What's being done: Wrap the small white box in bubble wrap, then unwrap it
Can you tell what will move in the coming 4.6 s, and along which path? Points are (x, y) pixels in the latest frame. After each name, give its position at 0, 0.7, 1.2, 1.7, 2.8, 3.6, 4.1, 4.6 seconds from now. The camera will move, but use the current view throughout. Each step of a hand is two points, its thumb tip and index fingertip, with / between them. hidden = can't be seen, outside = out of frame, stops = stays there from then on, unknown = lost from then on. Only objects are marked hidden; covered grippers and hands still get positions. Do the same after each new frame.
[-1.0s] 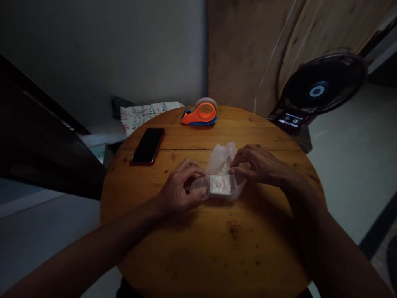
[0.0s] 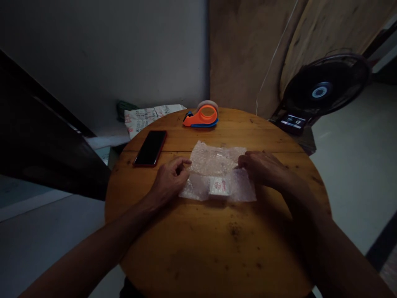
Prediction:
small white box: (218, 186) (218, 186) (218, 186) (218, 186) (220, 187) (277, 160) stops
bubble wrap sheet: (218, 173) (222, 173) (217, 185) (216, 193) (222, 198) (223, 183) (221, 190) (220, 189)
left hand: (185, 172)/(191, 162) (195, 189)/(205, 191) unknown
right hand: (248, 167)/(242, 168) (238, 164)/(236, 166) (239, 165)/(237, 165) (239, 165)/(237, 165) (224, 197)/(217, 181) (192, 198)/(190, 189) (230, 169)/(232, 162) (232, 168)/(233, 160)

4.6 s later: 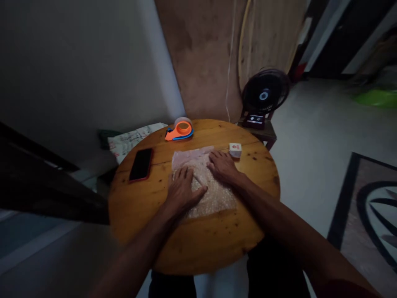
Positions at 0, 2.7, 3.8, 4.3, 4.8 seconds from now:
small white box: (235, 151) (182, 175) (199, 183) stops
bubble wrap sheet: (202, 182) hidden (193, 183) stops
right hand: (208, 164)/(209, 159) (176, 175)/(180, 176) (202, 190)/(198, 180) (202, 188)/(197, 179) (201, 188)/(194, 176)

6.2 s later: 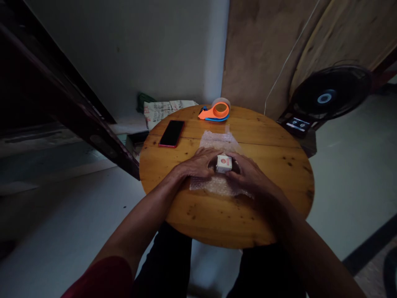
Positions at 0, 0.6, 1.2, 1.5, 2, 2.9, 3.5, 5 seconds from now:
bubble wrap sheet: (221, 165) (221, 165) (221, 166) (227, 166) (227, 167) (227, 156) (228, 158) (222, 156)
left hand: (211, 173)/(224, 153) (212, 173)/(224, 152) (209, 158)/(217, 142) (212, 188)/(220, 183) (221, 190)/(220, 192) (224, 165)/(222, 166) (227, 165)/(220, 167) (216, 162)/(215, 154)
right hand: (229, 173)/(223, 155) (230, 173)/(223, 157) (234, 173)/(225, 155) (238, 161)/(235, 148) (239, 158)/(238, 148) (235, 167)/(235, 162) (235, 165)/(236, 165) (226, 168)/(221, 165)

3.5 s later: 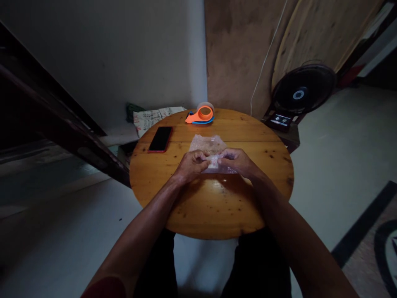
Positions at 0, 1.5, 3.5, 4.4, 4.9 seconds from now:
bubble wrap sheet: (211, 156) (206, 154) (213, 152) (220, 154) (221, 155)
left hand: (212, 162)/(206, 165) (201, 161)/(201, 154) (208, 160)/(205, 160) (210, 166)/(215, 164) (211, 168)/(217, 163)
right hand: (218, 162)/(220, 162) (211, 165)/(207, 163) (211, 165)/(208, 163) (227, 156)/(225, 154) (231, 161)/(236, 165)

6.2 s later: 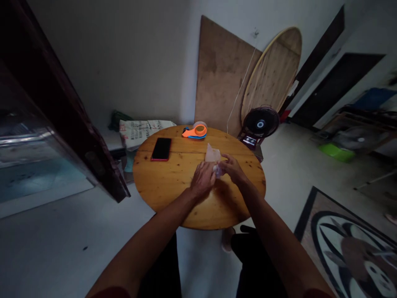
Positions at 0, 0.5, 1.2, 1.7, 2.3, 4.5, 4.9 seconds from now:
right hand: (217, 163)/(218, 156) (217, 169)/(216, 158) (217, 170)/(213, 158) (219, 161)/(212, 158) (220, 148)/(218, 149) unknown

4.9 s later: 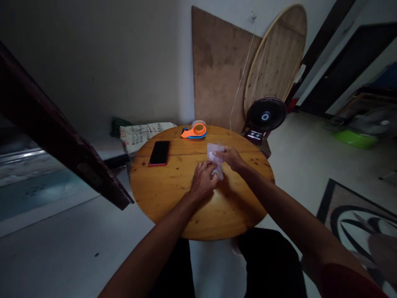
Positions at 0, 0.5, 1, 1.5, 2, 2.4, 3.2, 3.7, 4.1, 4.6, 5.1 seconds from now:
bubble wrap sheet: (216, 161) (216, 166) (217, 173) (217, 175) (215, 176) (217, 173) (214, 176) stops
left hand: (214, 174)/(218, 167) (214, 173)/(206, 155) (212, 175)/(214, 168) (212, 175)/(214, 172) (212, 178)/(215, 172) (213, 174)/(214, 170) (217, 175)/(216, 169) (216, 173)/(215, 172) (216, 176)/(216, 169) (218, 176)/(217, 170) (217, 176)/(219, 173)
right hand: (212, 153)/(216, 154) (218, 163)/(220, 163) (222, 177)/(216, 172) (221, 181)/(215, 175) (220, 180)/(214, 176) (221, 180)/(217, 170) (215, 181)/(214, 172) (217, 177)/(214, 173) (217, 177)/(213, 170) (221, 171)/(217, 168) (218, 172)/(213, 173)

